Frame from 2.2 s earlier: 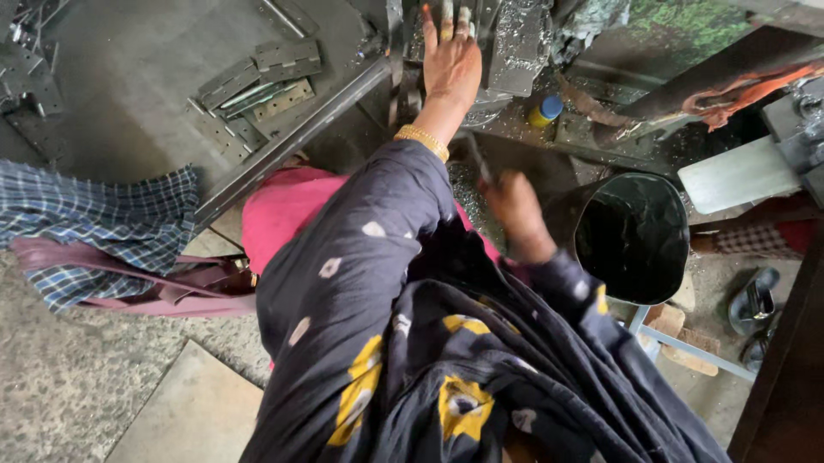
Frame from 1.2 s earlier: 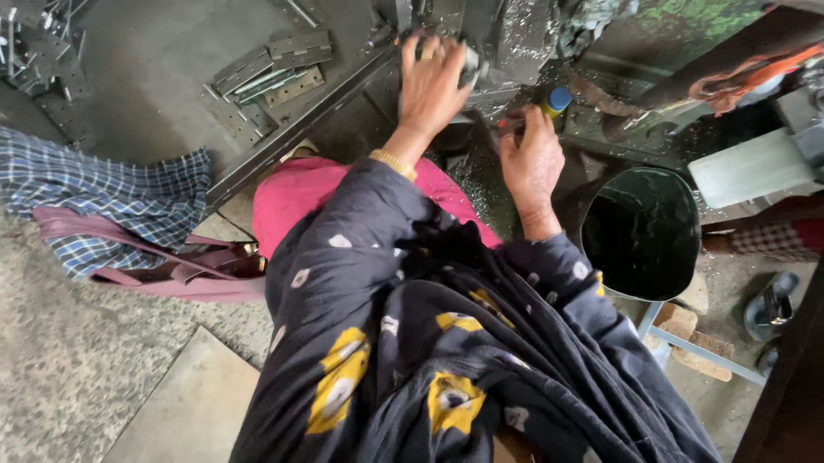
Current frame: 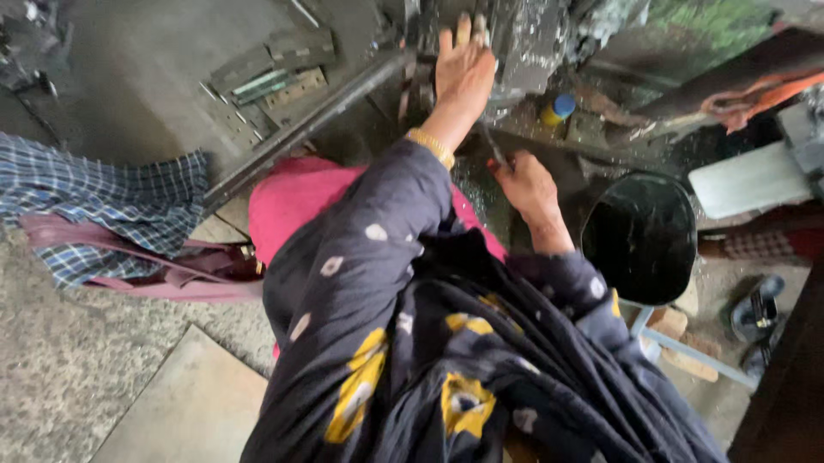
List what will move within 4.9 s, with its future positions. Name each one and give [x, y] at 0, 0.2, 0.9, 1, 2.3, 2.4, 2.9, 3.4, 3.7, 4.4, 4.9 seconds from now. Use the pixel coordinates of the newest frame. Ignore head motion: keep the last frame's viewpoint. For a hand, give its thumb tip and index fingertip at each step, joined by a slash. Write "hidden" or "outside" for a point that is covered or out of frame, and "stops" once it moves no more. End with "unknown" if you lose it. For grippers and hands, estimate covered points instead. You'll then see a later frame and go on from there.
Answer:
bent metal lever handle: [494, 148] [489, 170] [475, 168] [473, 164] [488, 139] [484, 135] [489, 137] [489, 144] [489, 146] [492, 141] [483, 156]
steel hinge: [303, 48] [303, 48] [303, 48] [303, 48] [488, 37] [488, 25] [486, 20] [483, 40] [486, 26] hidden hidden
right hand: [488, 175]/[502, 183] [489, 184]/[501, 188] [487, 184]/[492, 178] [487, 184]/[491, 175] [499, 154]/[513, 131] [496, 155]/[512, 132] [488, 158]/[509, 138] [485, 160]/[506, 141] [484, 167]/[503, 163] [482, 171]/[497, 178] [486, 168]/[500, 178]

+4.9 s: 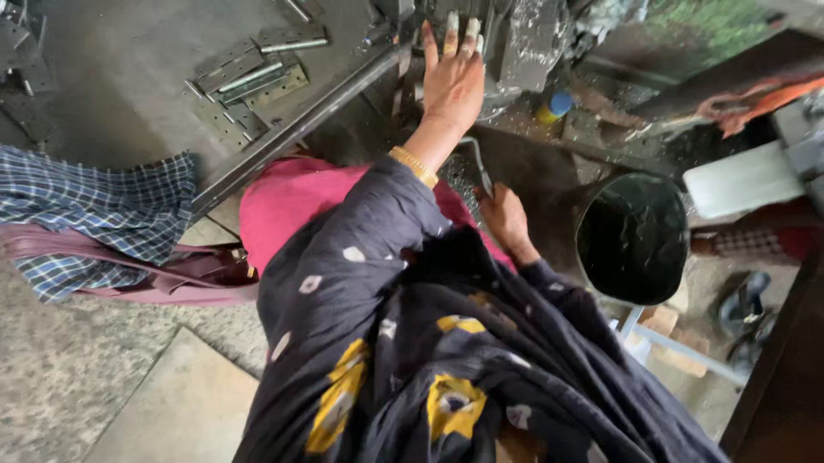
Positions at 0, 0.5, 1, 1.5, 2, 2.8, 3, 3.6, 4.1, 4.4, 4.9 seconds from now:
bent metal lever handle: [483, 172] [481, 174] [480, 163] [489, 161] [488, 152] [477, 184] [490, 159] [478, 172] [491, 168] stops
steel hinge: hidden hidden hidden [487, 15] [485, 47] hidden hidden hidden hidden hidden hidden
steel hinge: [294, 42] [294, 42] [294, 42] [294, 42] [294, 42] [294, 42] [294, 42] [294, 42] [294, 42] [300, 59] [517, 130]
left hand: [476, 73]/[478, 48] [475, 59]/[476, 35] [475, 70]/[473, 34] [490, 54]/[486, 37] [475, 88]/[470, 72] [482, 70]/[476, 41] [473, 57]/[475, 36] [481, 28]/outside [284, 67]/[280, 41] [300, 60]/[300, 39] [517, 131]/[524, 115]
right hand: [486, 184]/[499, 194] [483, 195]/[494, 209] [493, 185]/[518, 162] [504, 157]/[518, 143] [495, 166]/[510, 155] [484, 194]/[498, 199] [486, 197]/[494, 204] [484, 192]/[497, 192] [504, 159]/[518, 142] [503, 156]/[516, 141] [513, 153]/[527, 121]

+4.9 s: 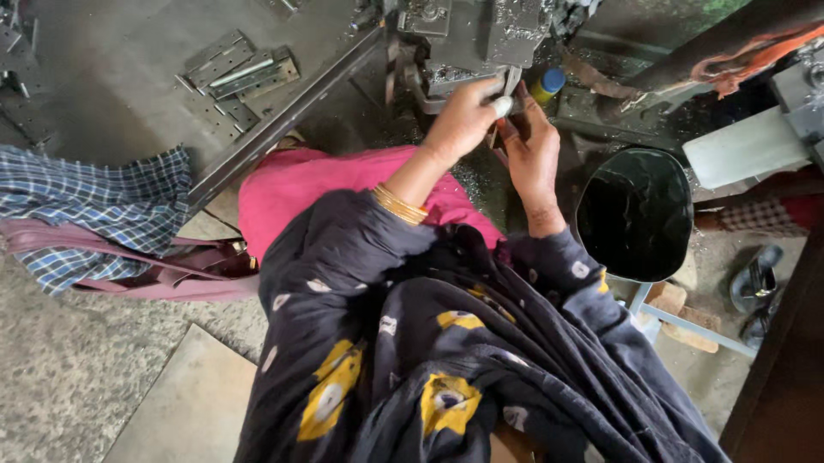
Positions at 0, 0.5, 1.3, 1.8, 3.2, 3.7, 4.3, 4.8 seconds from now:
steel hinge: [507, 93] [483, 55] outside hidden hidden [495, 12] [475, 13] [479, 11]
left hand: [513, 100]/[520, 83] [465, 48]/[464, 26] [473, 38]/[462, 22] [467, 37]/[458, 15] unknown
right hand: [509, 123]/[523, 88] [509, 132]/[520, 119] [477, 161]/[496, 161] [485, 156]/[498, 159] [482, 175]/[495, 172] [498, 160]/[502, 146] [489, 163]/[505, 153] [484, 170]/[488, 180]

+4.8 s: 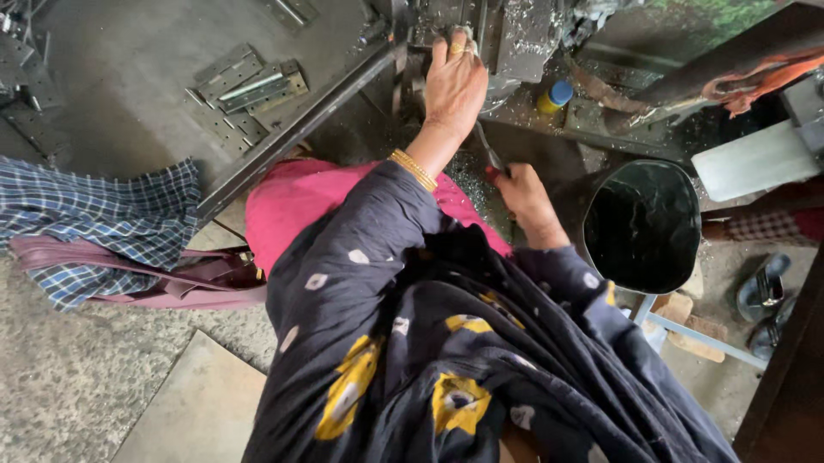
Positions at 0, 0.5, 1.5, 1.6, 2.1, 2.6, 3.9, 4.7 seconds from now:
bent metal lever handle: [489, 149] [478, 165] [480, 154] [478, 147] [481, 140] [481, 140] [483, 172] [483, 177]
steel hinge: [480, 31] hidden hidden [397, 35] hidden hidden hidden hidden
steel hinge: [252, 90] [252, 90] [252, 90] [252, 90] [254, 67] [464, 19] hidden hidden
left hand: [473, 64]/[465, 56] [467, 46]/[463, 32] [448, 22]/[448, 8] [389, 47]/[392, 34] [260, 73]/[252, 63] [460, 49]/[463, 12] [471, 54]/[471, 27] [475, 31]/[472, 19]
right hand: [487, 181]/[491, 191] [482, 176]/[495, 184] [477, 185]/[496, 190] [481, 166]/[506, 144] [493, 140]/[520, 116] [496, 154]/[525, 131] [484, 181]/[496, 186] [483, 190]/[496, 195]

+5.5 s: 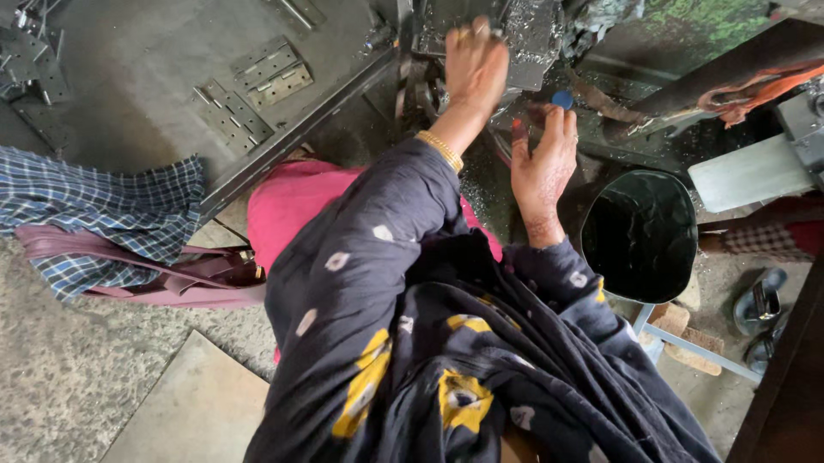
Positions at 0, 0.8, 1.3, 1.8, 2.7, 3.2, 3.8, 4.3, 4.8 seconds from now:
bent metal lever handle: [500, 145] [494, 149] [496, 150] [487, 164] [489, 159] [492, 155] stops
steel hinge: [263, 63] [263, 63] [263, 63] [263, 63] [263, 63] [263, 63] [262, 69] [261, 67] [383, 42]
left hand: [491, 53]/[488, 48] [486, 56]/[480, 46] [476, 72]/[467, 57] [473, 69]/[472, 50] [479, 35]/[481, 7] [458, 43]/[464, 15] [285, 86]/[274, 68] [293, 82]/[267, 65] [382, 51]/[387, 27]
right hand: [518, 136]/[539, 115] [488, 176]/[509, 182] [490, 178]/[503, 189] [490, 176]/[505, 182] [488, 185]/[499, 199] [493, 177]/[513, 166] [518, 144]/[529, 129] [481, 180]/[507, 163] [488, 178]/[515, 164]

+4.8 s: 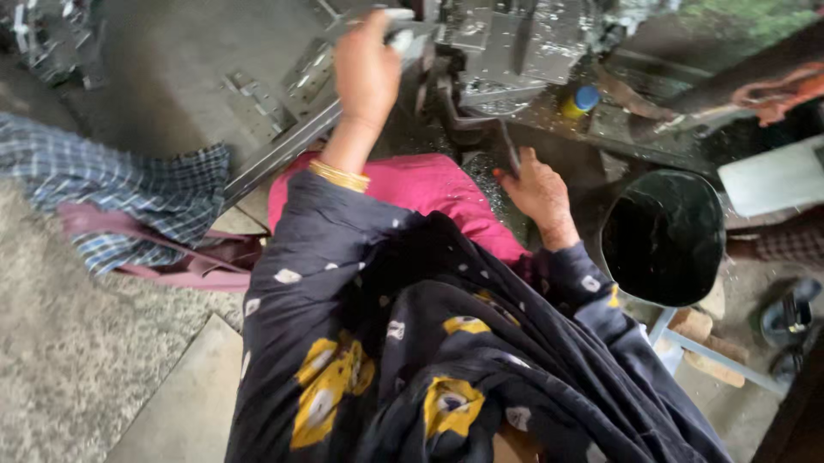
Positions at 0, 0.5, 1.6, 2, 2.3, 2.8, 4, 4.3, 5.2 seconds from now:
bent metal lever handle: [509, 149] [506, 146] [503, 151] [498, 165] [495, 163] [506, 138] [504, 155] [498, 162] [499, 151]
steel hinge: [397, 28] [500, 24] hidden hidden hidden [493, 70] hidden hidden hidden
left hand: [397, 45]/[402, 21] [497, 74]/[485, 59] [495, 43]/[492, 16] [491, 38]/[496, 8] [496, 26]/[496, 3] [483, 97]/[478, 68] [498, 56]/[496, 31] [502, 48]/[495, 22] unknown
right hand: [499, 172]/[527, 158] [501, 178]/[511, 171] [502, 173]/[514, 180] [501, 178]/[516, 183] [498, 182]/[508, 184] [530, 129]/[551, 108] [501, 179]/[513, 184] [502, 173]/[520, 179] [500, 173]/[506, 179]

